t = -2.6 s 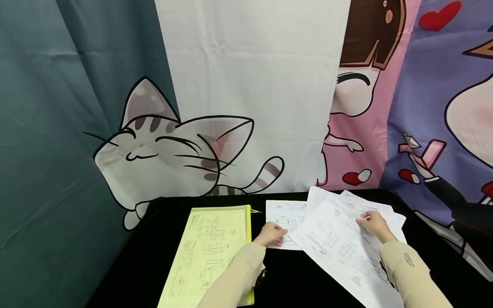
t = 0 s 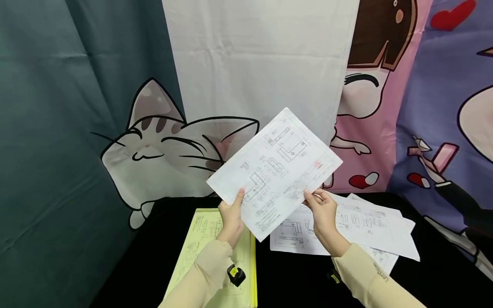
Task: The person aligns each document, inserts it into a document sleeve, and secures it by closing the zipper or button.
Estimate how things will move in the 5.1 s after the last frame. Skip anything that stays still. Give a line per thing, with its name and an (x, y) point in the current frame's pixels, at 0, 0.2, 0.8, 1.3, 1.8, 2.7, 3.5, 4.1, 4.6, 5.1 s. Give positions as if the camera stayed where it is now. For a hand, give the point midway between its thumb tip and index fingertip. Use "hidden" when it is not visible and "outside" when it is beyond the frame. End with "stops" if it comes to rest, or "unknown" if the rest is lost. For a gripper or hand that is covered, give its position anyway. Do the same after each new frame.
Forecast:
white technical drawing sheet: (275, 173) (269, 178) (253, 217) (260, 225) (280, 180) (272, 180) (269, 231) (299, 242) (310, 255) (309, 261)
yellow zippered document sleeve: (214, 256) (214, 256) (214, 256) (214, 256) (214, 256) (214, 256) (214, 256) (214, 256) (214, 256) (224, 254)
left hand: (240, 189) (232, 193) (214, 220) (218, 224) (229, 204) (259, 196) (247, 237) (255, 261) (251, 267) (245, 262)
right hand: (307, 191) (315, 190) (307, 198) (300, 214) (314, 198) (304, 206) (301, 226) (321, 231) (330, 245) (326, 256)

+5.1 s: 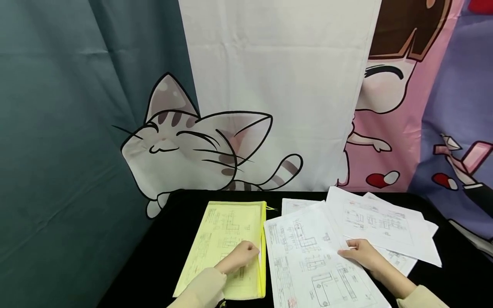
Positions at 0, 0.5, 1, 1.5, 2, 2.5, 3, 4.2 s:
white technical drawing sheet: (319, 258) (312, 255) (319, 259) (302, 254) (299, 251) (298, 249) (290, 251) (255, 251)
left hand: (255, 255) (257, 254) (257, 250) (260, 265) (260, 264) (262, 263) (263, 260) (269, 251)
right hand: (338, 255) (327, 252) (332, 252) (321, 245) (319, 238) (320, 236) (314, 242) (278, 246)

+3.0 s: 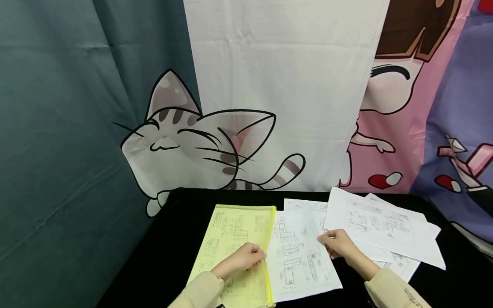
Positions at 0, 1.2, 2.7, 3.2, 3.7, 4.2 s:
white technical drawing sheet: (293, 252) (257, 252) hidden hidden hidden hidden
white drawing sheet with wide margins: (379, 223) (379, 223) (379, 223) (370, 212) (300, 199) (303, 194)
left hand: (265, 262) (272, 253) (322, 223) unknown
right hand: (317, 243) (280, 247) unknown

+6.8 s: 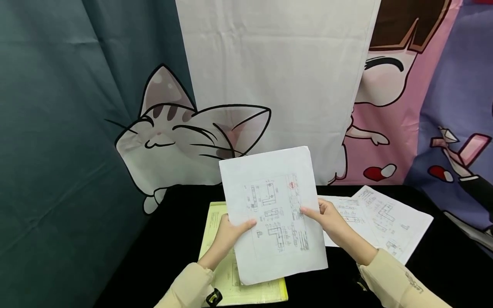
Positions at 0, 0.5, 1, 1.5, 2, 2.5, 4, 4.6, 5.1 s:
white drawing sheet with wide margins: (273, 214) (291, 180) (297, 169) (276, 182) (267, 209) (275, 216) (274, 183) (280, 218) (303, 216)
left hand: (255, 219) (247, 207) (258, 208) (236, 204) (224, 214) (230, 217) (259, 199) (254, 221) (264, 224)
right hand: (298, 206) (313, 187) (318, 183) (335, 179) (322, 191) (315, 200) (318, 204) (310, 215) (333, 214)

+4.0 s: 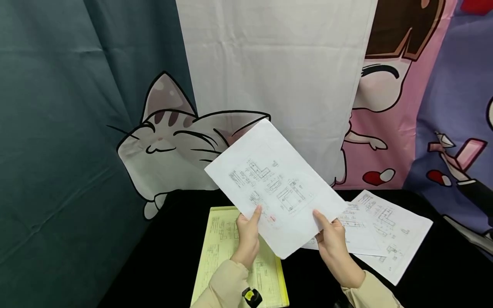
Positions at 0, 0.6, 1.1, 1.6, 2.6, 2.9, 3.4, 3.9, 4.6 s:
white drawing sheet with wide margins: (274, 187) (280, 223) (303, 220) (325, 218) (322, 243) (321, 250) (317, 249) (314, 249) (301, 248)
left hand: (259, 203) (254, 226) (265, 229) (276, 253) (270, 241) (274, 248) (273, 247) (275, 247) (277, 243)
right hand: (317, 208) (311, 219) (333, 219) (355, 221) unknown

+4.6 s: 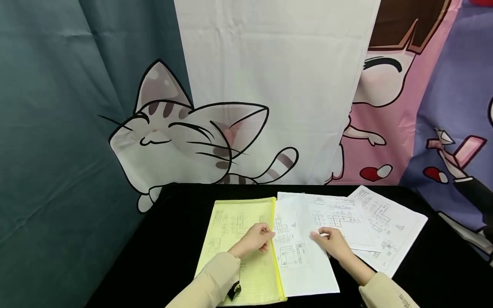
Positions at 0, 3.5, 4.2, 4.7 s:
white drawing sheet with curled corner: (330, 219) (313, 192) (298, 190) (295, 175)
yellow zippered document sleeve: (241, 248) (225, 246) stops
left hand: (273, 238) (261, 197) (238, 195) (228, 179)
right hand: (314, 237) (364, 206) (351, 200) (343, 203)

